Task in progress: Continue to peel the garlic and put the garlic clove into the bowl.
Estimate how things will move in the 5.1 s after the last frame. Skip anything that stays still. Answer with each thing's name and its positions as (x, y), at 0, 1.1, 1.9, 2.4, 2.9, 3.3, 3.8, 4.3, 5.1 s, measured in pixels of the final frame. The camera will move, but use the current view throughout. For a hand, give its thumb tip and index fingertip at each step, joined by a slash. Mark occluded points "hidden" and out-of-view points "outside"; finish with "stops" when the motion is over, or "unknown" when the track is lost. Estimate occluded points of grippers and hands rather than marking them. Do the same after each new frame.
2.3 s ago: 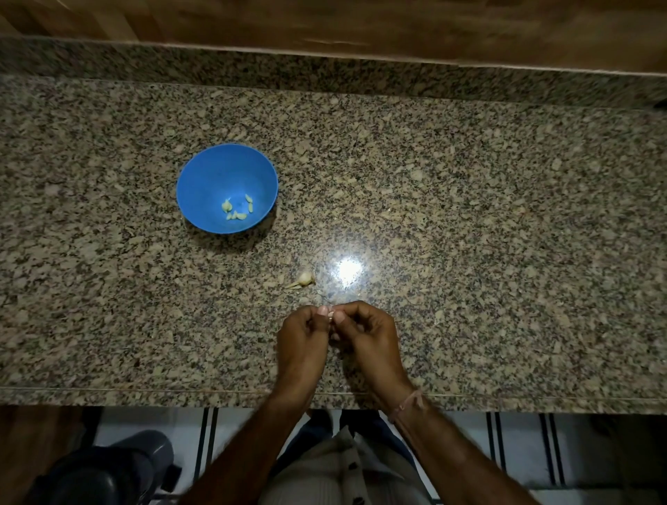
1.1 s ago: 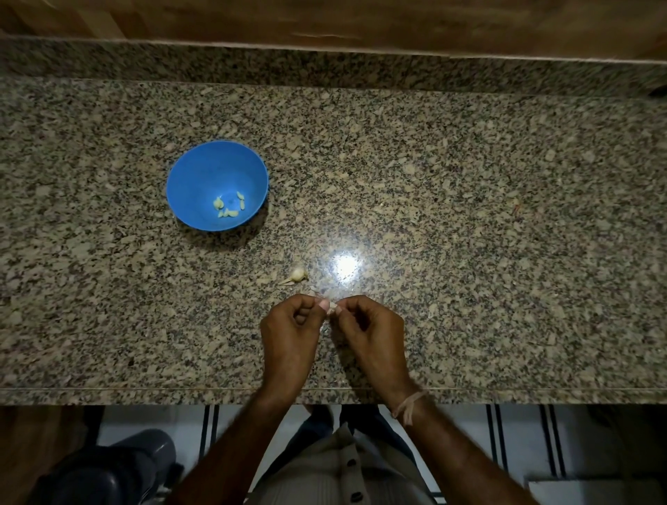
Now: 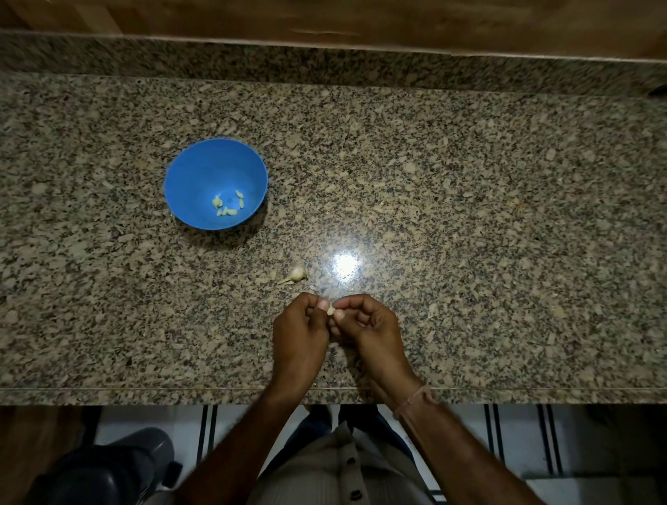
left hand: (321, 300)/(327, 313) (334, 309)/(340, 309) (325, 307)/(329, 311) (330, 305)/(333, 305) (330, 306)/(336, 312) (328, 302)/(334, 307) (324, 308)/(331, 309) (325, 302)/(330, 300) (329, 301)/(329, 309)

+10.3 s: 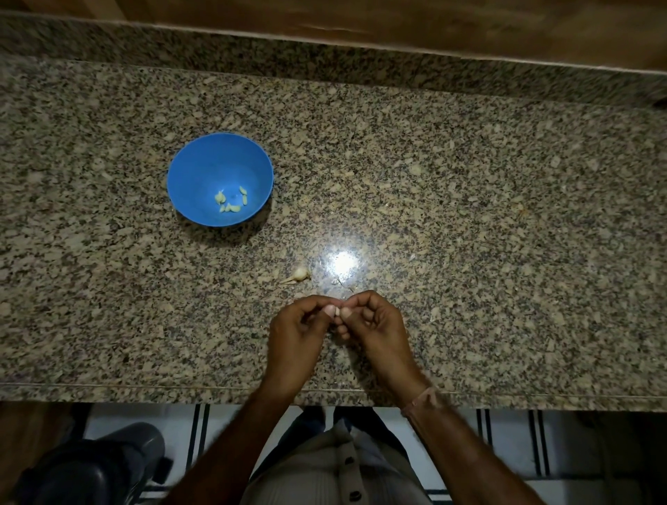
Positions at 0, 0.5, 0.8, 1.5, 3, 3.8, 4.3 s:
small garlic clove: (337, 311) (334, 309) (335, 311) (330, 311) (316, 308) hidden hidden
left hand: (329, 306)/(340, 301) (325, 303)/(332, 318) (330, 303)/(337, 318) (331, 309)/(331, 309) (305, 309)/(319, 301) (298, 337)/(285, 314) (324, 324)/(316, 305)
right hand: (345, 310)/(344, 312) (347, 313)/(337, 303) (340, 313)/(337, 308) (332, 311)/(335, 309) (338, 307)/(346, 295) (374, 287)/(366, 271) (373, 311)/(365, 293)

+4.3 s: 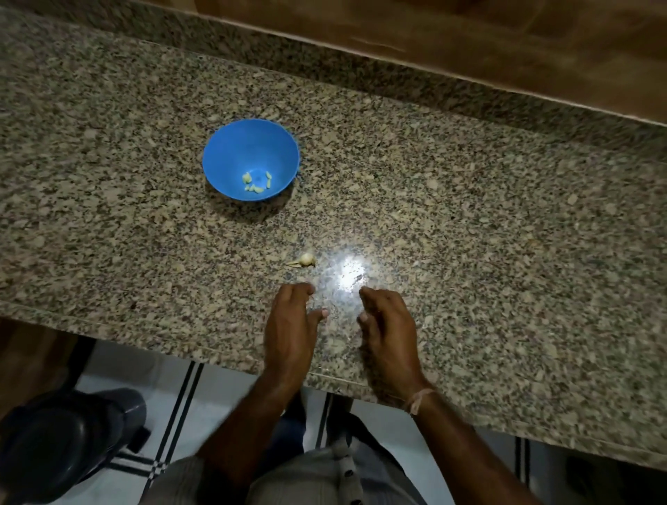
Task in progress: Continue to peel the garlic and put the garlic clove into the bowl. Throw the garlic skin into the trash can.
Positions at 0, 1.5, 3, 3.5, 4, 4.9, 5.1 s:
garlic skin scraps: (356, 279) (160, 389) hidden hidden hidden hidden hidden
left hand: (319, 310)/(315, 290) (109, 415)/(110, 421) unknown
right hand: (368, 304)/(364, 287) (141, 397)/(124, 405) (35, 450)/(24, 457) unknown

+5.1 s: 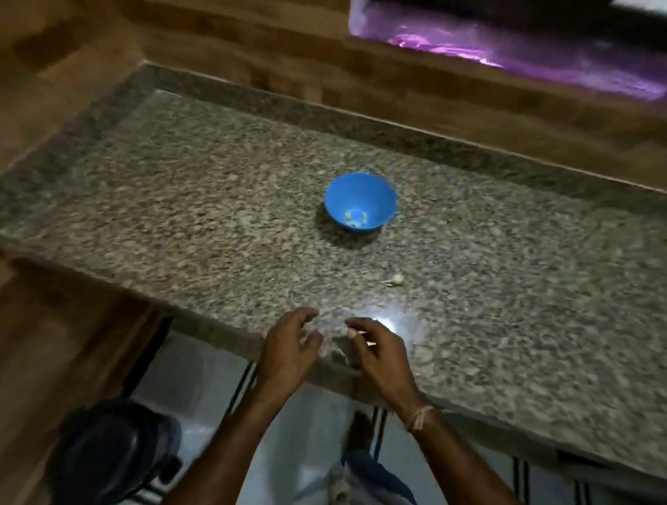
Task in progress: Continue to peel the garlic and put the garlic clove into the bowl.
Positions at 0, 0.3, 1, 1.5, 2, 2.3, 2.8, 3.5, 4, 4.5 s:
garlic bulb with stem: (397, 279) (397, 279) (397, 279) (397, 276) (427, 274) (437, 282) (443, 291) (440, 288) (421, 297) (407, 288)
small garlic clove: hidden hidden hidden hidden hidden hidden hidden hidden (442, 296) (442, 310)
left hand: (318, 331)/(316, 311) (379, 308)/(379, 289) (362, 212)/(364, 204) (401, 277)/(406, 272) (424, 270)/(430, 264) (436, 280)/(439, 272) (446, 287)/(444, 280) (446, 291)/(440, 282) (422, 297)/(423, 289) (437, 299)/(436, 295)
right hand: (353, 330)/(347, 322) (416, 288)/(416, 279) (411, 282)/(412, 261) (417, 284)/(417, 268) (436, 274)/(438, 267) (445, 282)/(448, 275) (456, 285)/(455, 278) (454, 290)/(451, 284) (446, 297)/(446, 299) (444, 311)/(442, 317)

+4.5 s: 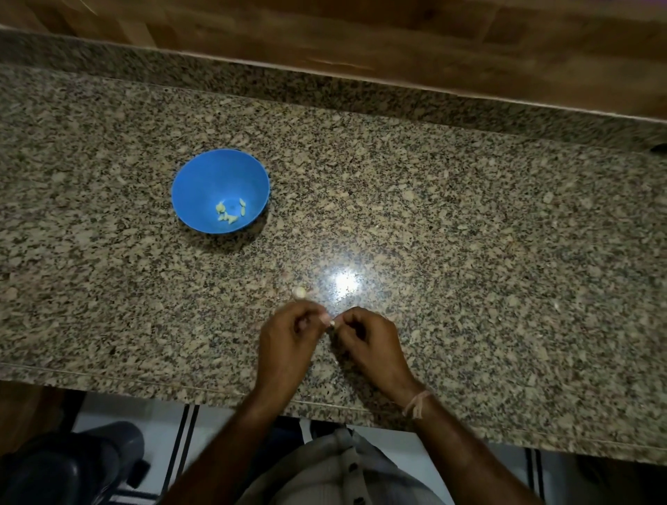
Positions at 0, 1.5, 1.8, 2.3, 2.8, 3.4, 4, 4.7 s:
small garlic clove: (332, 324) (318, 346) (311, 349) (305, 347) (306, 349) (303, 346) (305, 341) (302, 332)
left hand: (324, 312)/(322, 308) (312, 342)/(314, 344) (307, 340)/(310, 343) (298, 339)/(297, 346) (297, 341)/(297, 350) (300, 338)/(293, 352) (294, 335)/(292, 348) (299, 325)/(302, 337)
right hand: (338, 321)/(335, 329) (320, 346)/(321, 350) (316, 346)/(315, 350) (309, 343)/(309, 350) (311, 345)/(311, 352) (313, 339)/(313, 358) (311, 337)/(311, 354) (305, 329)/(302, 346)

